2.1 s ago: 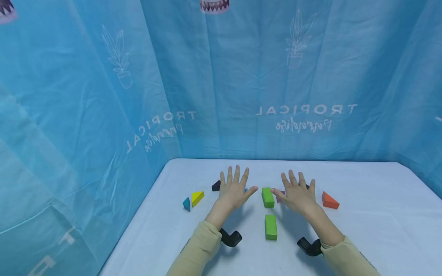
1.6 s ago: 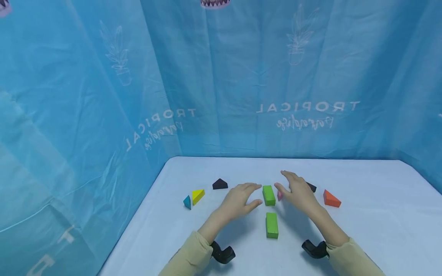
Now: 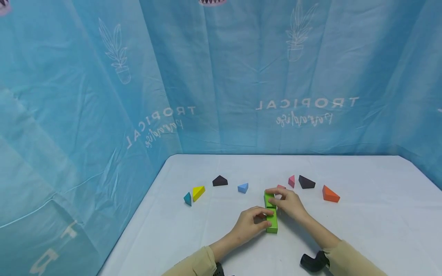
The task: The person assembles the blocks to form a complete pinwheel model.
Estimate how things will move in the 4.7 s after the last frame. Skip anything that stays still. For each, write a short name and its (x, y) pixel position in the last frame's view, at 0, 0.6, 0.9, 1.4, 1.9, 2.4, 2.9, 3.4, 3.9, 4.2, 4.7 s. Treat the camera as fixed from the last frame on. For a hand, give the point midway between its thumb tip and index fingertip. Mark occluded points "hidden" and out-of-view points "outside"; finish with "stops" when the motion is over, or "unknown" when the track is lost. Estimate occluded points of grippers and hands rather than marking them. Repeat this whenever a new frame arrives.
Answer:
left hand: (267, 217) (267, 216) (266, 207) (268, 206) (269, 211) stops
right hand: (262, 195) (262, 197) (272, 189) (311, 175) (328, 179) (327, 180) (295, 173) (276, 184) (271, 186) stops

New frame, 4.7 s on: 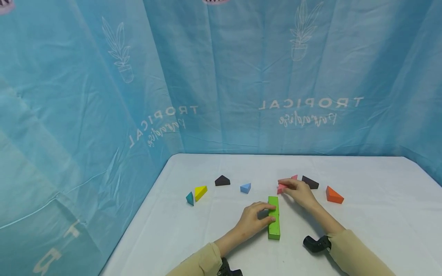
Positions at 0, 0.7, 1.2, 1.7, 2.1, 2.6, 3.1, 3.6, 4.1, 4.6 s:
small pink triangular block: (281, 189) (280, 187) (277, 188) (278, 189) (278, 190) (278, 189) (276, 188) (273, 190) stops
right hand: (275, 185) (270, 185) (269, 184) (271, 183) (271, 185) (273, 187) (272, 187) (268, 185) (266, 189) (266, 191)

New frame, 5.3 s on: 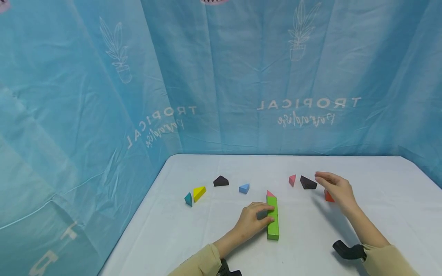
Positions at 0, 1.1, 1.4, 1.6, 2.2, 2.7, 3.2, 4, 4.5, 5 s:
orange triangular block: (329, 196) (332, 194) (334, 189) (331, 184) (300, 175) (283, 181) (277, 191) stops
right hand: (309, 176) (322, 191) (324, 185) (322, 180) (292, 173) (275, 179) (269, 190) (270, 189) (269, 190) (284, 180)

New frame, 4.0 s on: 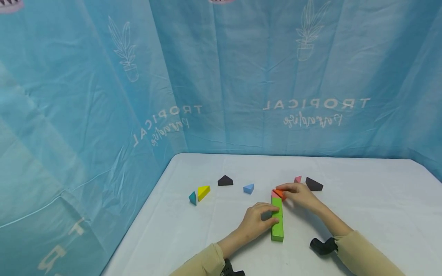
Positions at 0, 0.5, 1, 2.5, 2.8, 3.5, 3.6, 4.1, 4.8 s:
small pink triangular block: (298, 179) (298, 179) (298, 179) (298, 177) (294, 175) (278, 181) (278, 183) (277, 186) (277, 188)
dark brown triangular block: (314, 184) (314, 184) hidden (317, 175) stops
right hand: (274, 189) (274, 191) (289, 181) (296, 174) (292, 171) (275, 177) (274, 179) (274, 177) (271, 183)

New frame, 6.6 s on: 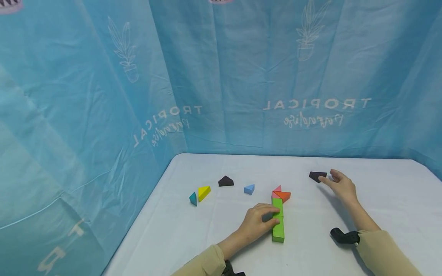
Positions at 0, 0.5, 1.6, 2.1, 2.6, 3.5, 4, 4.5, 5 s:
dark brown triangular block: (318, 176) (318, 176) (315, 176) (315, 170) (313, 165) (289, 168) (281, 171) (278, 174) (277, 178)
right hand: (320, 172) (317, 174) (315, 173) (316, 167) (313, 161) (288, 164) (279, 167) (274, 169) (272, 173)

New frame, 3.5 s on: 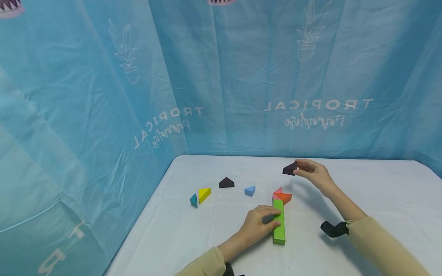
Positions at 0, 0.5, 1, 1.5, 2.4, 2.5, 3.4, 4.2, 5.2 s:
dark brown triangular block: (290, 169) (282, 173) (279, 176) (278, 179) (277, 184) stops
right hand: (289, 165) (280, 169) (275, 171) (273, 174) (273, 174) (273, 174) (271, 179) (270, 181) (277, 192)

